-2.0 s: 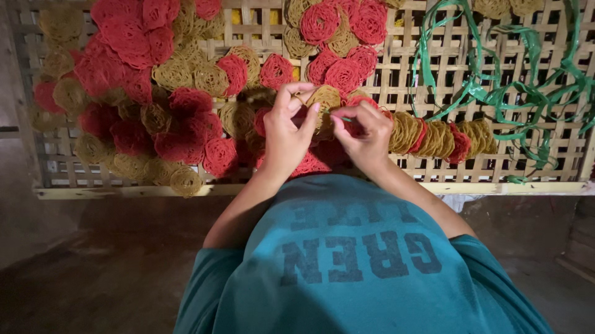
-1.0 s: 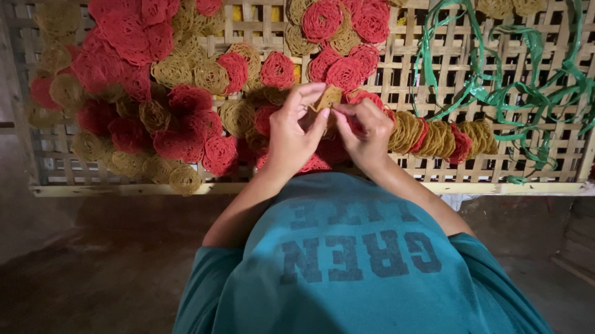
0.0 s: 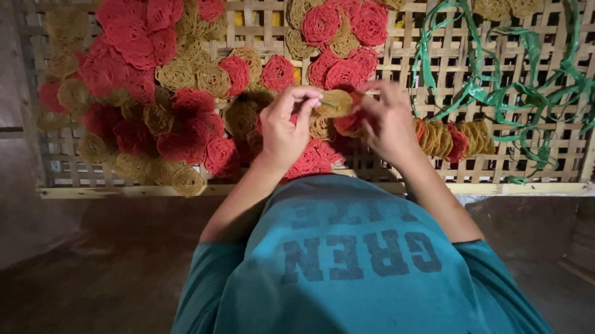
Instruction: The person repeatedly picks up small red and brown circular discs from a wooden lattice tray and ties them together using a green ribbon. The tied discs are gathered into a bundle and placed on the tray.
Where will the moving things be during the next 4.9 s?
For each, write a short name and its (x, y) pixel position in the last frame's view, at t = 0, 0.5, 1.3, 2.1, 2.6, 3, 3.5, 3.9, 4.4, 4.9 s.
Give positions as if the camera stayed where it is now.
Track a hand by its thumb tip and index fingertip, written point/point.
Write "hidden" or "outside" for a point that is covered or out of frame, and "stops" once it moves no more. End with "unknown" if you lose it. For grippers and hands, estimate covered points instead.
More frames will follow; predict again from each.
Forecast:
brown disc: (335, 103) (333, 120) (339, 116) hidden hidden hidden hidden hidden hidden hidden
left hand: (313, 96)/(314, 93) (323, 98)/(318, 95) (325, 96)/(313, 93) (349, 131)/(348, 119) (341, 118)/(344, 112) (345, 129)/(348, 122) (326, 112)/(327, 111) (313, 100)/(316, 102) (315, 115)/(306, 104) (301, 118)/(305, 92)
right hand: (366, 116)/(358, 108) (365, 123)/(344, 108) (353, 114)/(354, 107) (354, 104)/(357, 101) (351, 129)/(354, 120) (354, 113)/(354, 115) (333, 118)/(335, 103) (330, 112)/(332, 104) (357, 114)/(361, 110) (329, 125)/(331, 118)

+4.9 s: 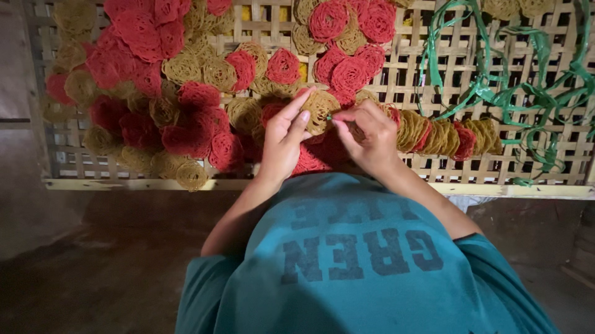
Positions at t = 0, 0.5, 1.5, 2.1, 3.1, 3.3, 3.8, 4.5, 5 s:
brown disc: (319, 111) (327, 107) (298, 83) stops
left hand: (309, 114)/(313, 88) (315, 123)/(321, 85) (300, 112)/(291, 92) (327, 112)/(332, 111) (337, 115)/(337, 113) (335, 114)/(335, 110) (338, 111)/(340, 109) (333, 111)/(339, 112) (345, 126)/(346, 112)
right hand: (336, 122)/(338, 115) (337, 119)/(339, 114) (341, 111)/(340, 104) (338, 122)/(341, 117) (345, 115)/(343, 113) (347, 108)/(353, 97) (345, 117)/(351, 109) (343, 116)/(345, 103) (350, 111)/(354, 110)

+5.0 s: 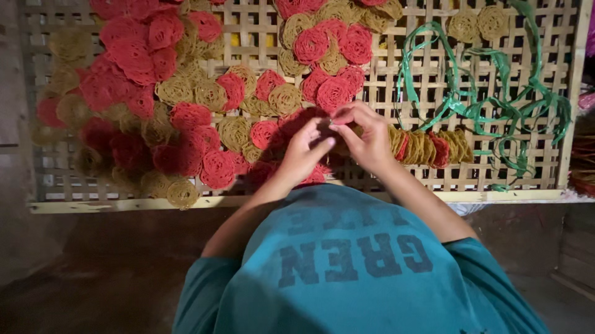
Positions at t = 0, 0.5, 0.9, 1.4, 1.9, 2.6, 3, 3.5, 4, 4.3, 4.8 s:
string of red and brown discs on green ribbon: (409, 147) (412, 146) (391, 144) (404, 147) stops
brown disc: (284, 99) (284, 99) (284, 99) (284, 99) (296, 106) (307, 117) (310, 119) (309, 117) (319, 116) (313, 116) (311, 116)
left hand: (331, 141)/(332, 128) (332, 131)/(330, 134) (331, 131)/(333, 132) (313, 126)/(315, 108) (289, 112)/(288, 94) (303, 126)/(304, 107) (301, 126)/(304, 109) (304, 127)/(306, 109) (310, 132)/(313, 110) (309, 131)/(309, 111) (311, 124)/(311, 109)
right hand: (335, 126)/(339, 125) (346, 108)/(352, 106) (371, 85)/(373, 65) (345, 117)/(344, 118) (322, 127)/(325, 123) (321, 123)/(325, 119) (327, 119)/(327, 115) (323, 124)/(324, 120) (322, 125)/(333, 113) (321, 121)/(334, 116) (327, 122)/(328, 116)

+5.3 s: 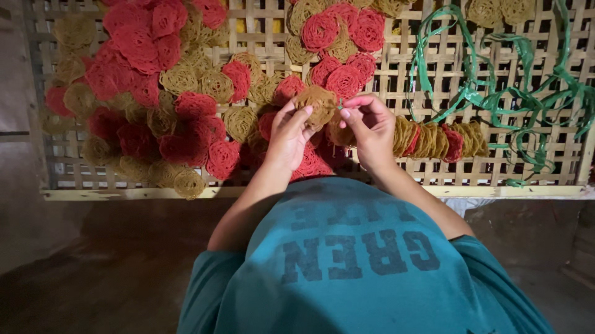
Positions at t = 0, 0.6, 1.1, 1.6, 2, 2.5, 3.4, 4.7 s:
brown disc: (316, 106) (323, 104) (332, 103) (341, 116) hidden hidden hidden hidden
brown disc: (216, 86) (216, 86) hidden hidden hidden (237, 85) (316, 106) (339, 119)
red disc: (236, 81) (236, 81) (236, 81) (236, 81) (236, 81) (246, 64) stops
left hand: (307, 108)/(311, 95) (320, 115)/(322, 99) (322, 107)/(332, 91) (322, 105)/(319, 101) (249, 80)/(246, 62) (236, 84)/(237, 72) (308, 113)/(308, 94) (335, 134)/(334, 126)
right hand: (344, 112)/(347, 107) (334, 110)/(347, 98) (339, 104)/(345, 86) (349, 123)/(341, 109) (380, 100)/(375, 104) (354, 113)/(350, 108) (328, 115)/(332, 110) (344, 136)/(346, 127)

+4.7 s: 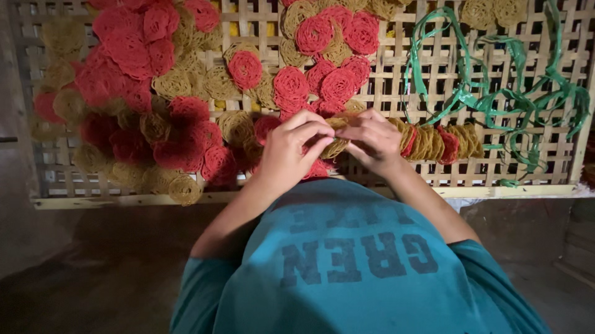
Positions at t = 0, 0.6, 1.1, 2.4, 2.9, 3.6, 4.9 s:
string of red and brown discs on green ribbon: (412, 142) (412, 142) (412, 141) (392, 143) (390, 145) (405, 146) (404, 146)
brown disc: (221, 83) (221, 83) (221, 83) hidden (244, 88) (303, 121) (298, 120)
left hand: (332, 140)/(330, 132) (327, 135)/(323, 128) (327, 141)/(321, 137) (251, 67)/(242, 66) (244, 75)/(240, 75) (297, 120)/(291, 120) (288, 118)/(291, 106)
right hand: (341, 141)/(342, 132) (340, 141)/(339, 128) (338, 146)/(337, 133) (324, 95)/(326, 98) (315, 122)/(315, 116) (307, 123)/(311, 120) (312, 121)/(316, 114)

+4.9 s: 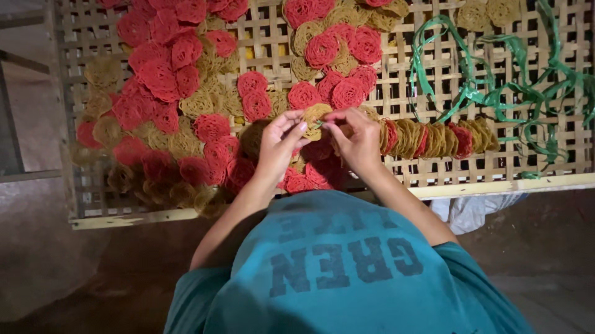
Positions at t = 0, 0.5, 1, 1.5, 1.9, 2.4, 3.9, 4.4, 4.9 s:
string of red and brown discs on green ribbon: (418, 139) (416, 138) (416, 139) (418, 136) (417, 138) (422, 139) (403, 138) (405, 138) (412, 138)
brown disc: (315, 121) (320, 121) (315, 131) (336, 136) hidden hidden hidden hidden hidden
brown disc: (253, 139) (253, 139) (253, 139) (253, 139) (253, 139) (253, 139) (253, 139) (253, 139) (271, 123)
left hand: (304, 125)/(306, 114) (315, 133)/(317, 122) (311, 128)/(319, 120) (320, 124)/(321, 121) (314, 124)/(314, 114) (326, 136)/(329, 133) (280, 134)/(280, 129) (262, 145)/(246, 126) (257, 120)/(259, 103)
right hand: (327, 124)/(330, 118) (327, 121)/(331, 109) (325, 127)/(325, 116) (336, 127)/(335, 120) (324, 148)/(324, 127) (341, 133)/(342, 126) (317, 146)/(308, 138) (305, 136)/(307, 127) (317, 138)/(315, 134)

